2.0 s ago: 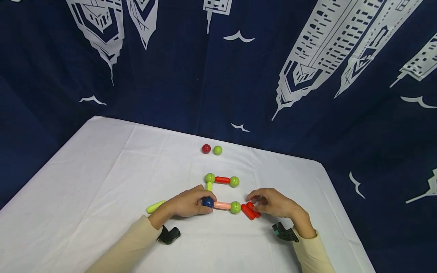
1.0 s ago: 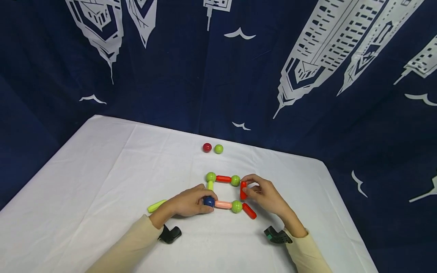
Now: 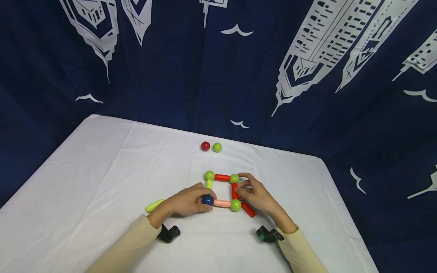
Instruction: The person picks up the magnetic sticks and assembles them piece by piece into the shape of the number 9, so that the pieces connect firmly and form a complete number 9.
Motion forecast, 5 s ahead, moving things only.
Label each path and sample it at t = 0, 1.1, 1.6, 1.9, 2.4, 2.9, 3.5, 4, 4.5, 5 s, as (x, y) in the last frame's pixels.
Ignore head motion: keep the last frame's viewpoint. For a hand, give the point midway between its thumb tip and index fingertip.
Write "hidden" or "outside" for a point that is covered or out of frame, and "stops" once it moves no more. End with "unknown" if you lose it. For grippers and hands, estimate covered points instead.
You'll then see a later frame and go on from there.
red magnetic stick: (248, 209) (248, 210) (248, 217) (244, 219) (239, 222) stops
left hand: (218, 205) (219, 205) (218, 204) (219, 204) (219, 205) (219, 205) (218, 203) (211, 161) (208, 144) (211, 147)
right hand: (241, 183) (248, 207) (250, 213) (246, 210) (243, 211) (243, 211) (241, 211) (241, 210) (245, 211) (241, 214)

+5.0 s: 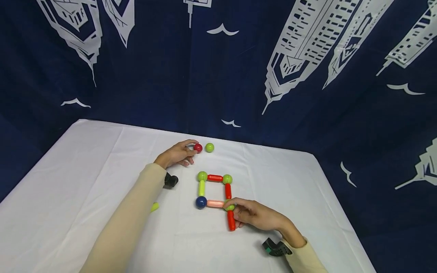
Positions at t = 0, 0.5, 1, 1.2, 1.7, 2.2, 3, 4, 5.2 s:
red magnetic stick: (231, 221) (231, 221) (230, 222) (230, 222) (231, 221) (230, 219) (229, 219) (228, 214) (229, 208)
red magnetic ball: (198, 148) (199, 152) (200, 152) (202, 158) (214, 223) (226, 238) (228, 235) (228, 230) (230, 225)
yellow-green magnetic stick: (155, 206) (155, 206) (155, 206) (155, 206) (155, 206) (155, 206) (155, 206) (149, 209) (206, 223)
left hand: (202, 148) (204, 151) (205, 152) (208, 159) (219, 224) (231, 241) (235, 235) (156, 207) (208, 225)

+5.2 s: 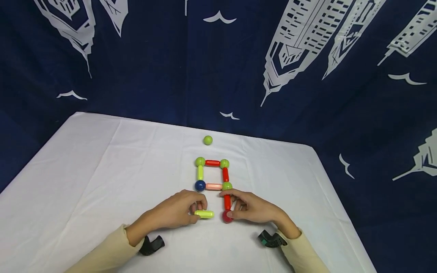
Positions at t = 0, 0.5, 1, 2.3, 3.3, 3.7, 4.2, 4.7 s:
yellow-green magnetic stick: (203, 215) (212, 219) stops
green magnetic ball: (208, 140) (208, 140) (208, 140) (208, 140) (208, 140) (208, 140) (190, 152) (193, 206)
left hand: (206, 217) (215, 220) (216, 217) (211, 213) (207, 142) (213, 141) (196, 154) (199, 208)
right hand: (228, 206) (229, 207) (227, 217) (226, 218) stops

